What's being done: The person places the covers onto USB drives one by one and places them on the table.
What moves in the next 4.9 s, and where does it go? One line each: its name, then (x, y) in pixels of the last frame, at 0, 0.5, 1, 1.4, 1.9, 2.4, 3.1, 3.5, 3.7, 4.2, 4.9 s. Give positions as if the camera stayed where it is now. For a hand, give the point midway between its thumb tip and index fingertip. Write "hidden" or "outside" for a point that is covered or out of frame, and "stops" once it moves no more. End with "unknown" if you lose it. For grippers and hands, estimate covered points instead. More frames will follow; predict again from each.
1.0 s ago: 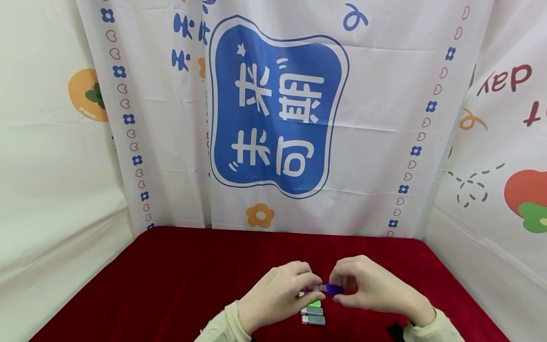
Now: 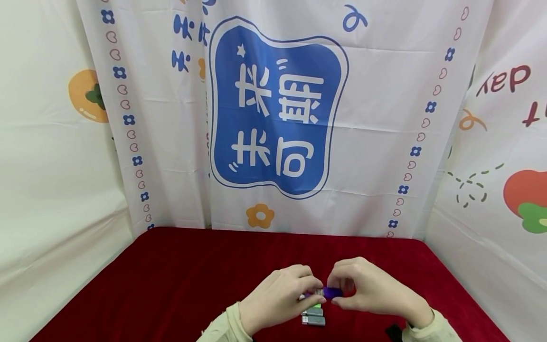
purple USB drive: (332, 293) (332, 291) (334, 288) (333, 288) (332, 289) (329, 295) (318, 313) (314, 325) (315, 326) (311, 327) (316, 329)
clear USB cap: (319, 292) (319, 289) (319, 286) (319, 287) (319, 288) (317, 295) (306, 314) (303, 326) stops
left hand: (315, 296) (313, 294) (312, 292) (312, 292) (312, 293) (310, 299) (290, 290) (286, 290) (287, 292) (283, 291) (285, 296)
right hand: (323, 297) (323, 296) (323, 293) (323, 293) (322, 295) (319, 299) (311, 316) (308, 326) (310, 328) (304, 327) outside

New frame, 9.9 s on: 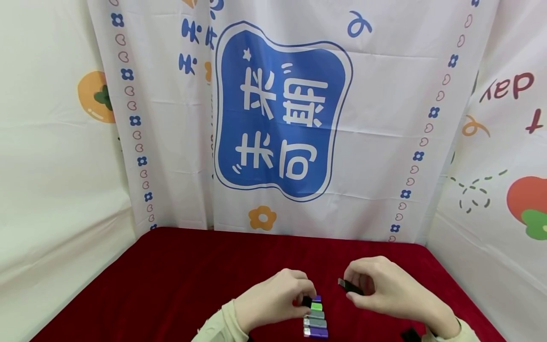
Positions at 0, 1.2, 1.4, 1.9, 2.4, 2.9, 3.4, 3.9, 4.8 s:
black USB drive: (350, 287) (343, 288) (342, 289) (339, 289) stops
black USB cap: (307, 302) (314, 283) (315, 283) (317, 286) (318, 287) stops
left hand: (306, 306) (311, 287) (312, 286) (313, 290) stops
right hand: (340, 292) (330, 292) (329, 292) (327, 293) (326, 293) stops

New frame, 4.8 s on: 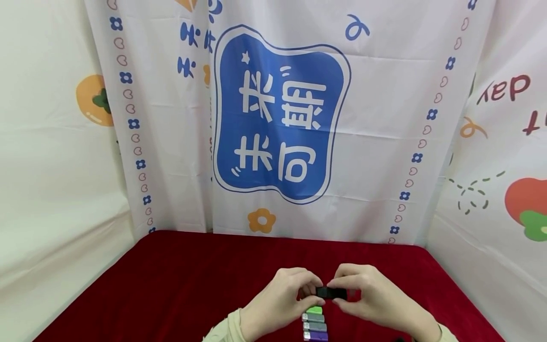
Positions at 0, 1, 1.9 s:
black USB drive: (337, 294) (327, 308) (317, 341)
black USB cap: (321, 292) (312, 308) outside
left hand: (315, 296) (301, 309) (291, 301)
right hand: (322, 298) (313, 314) outside

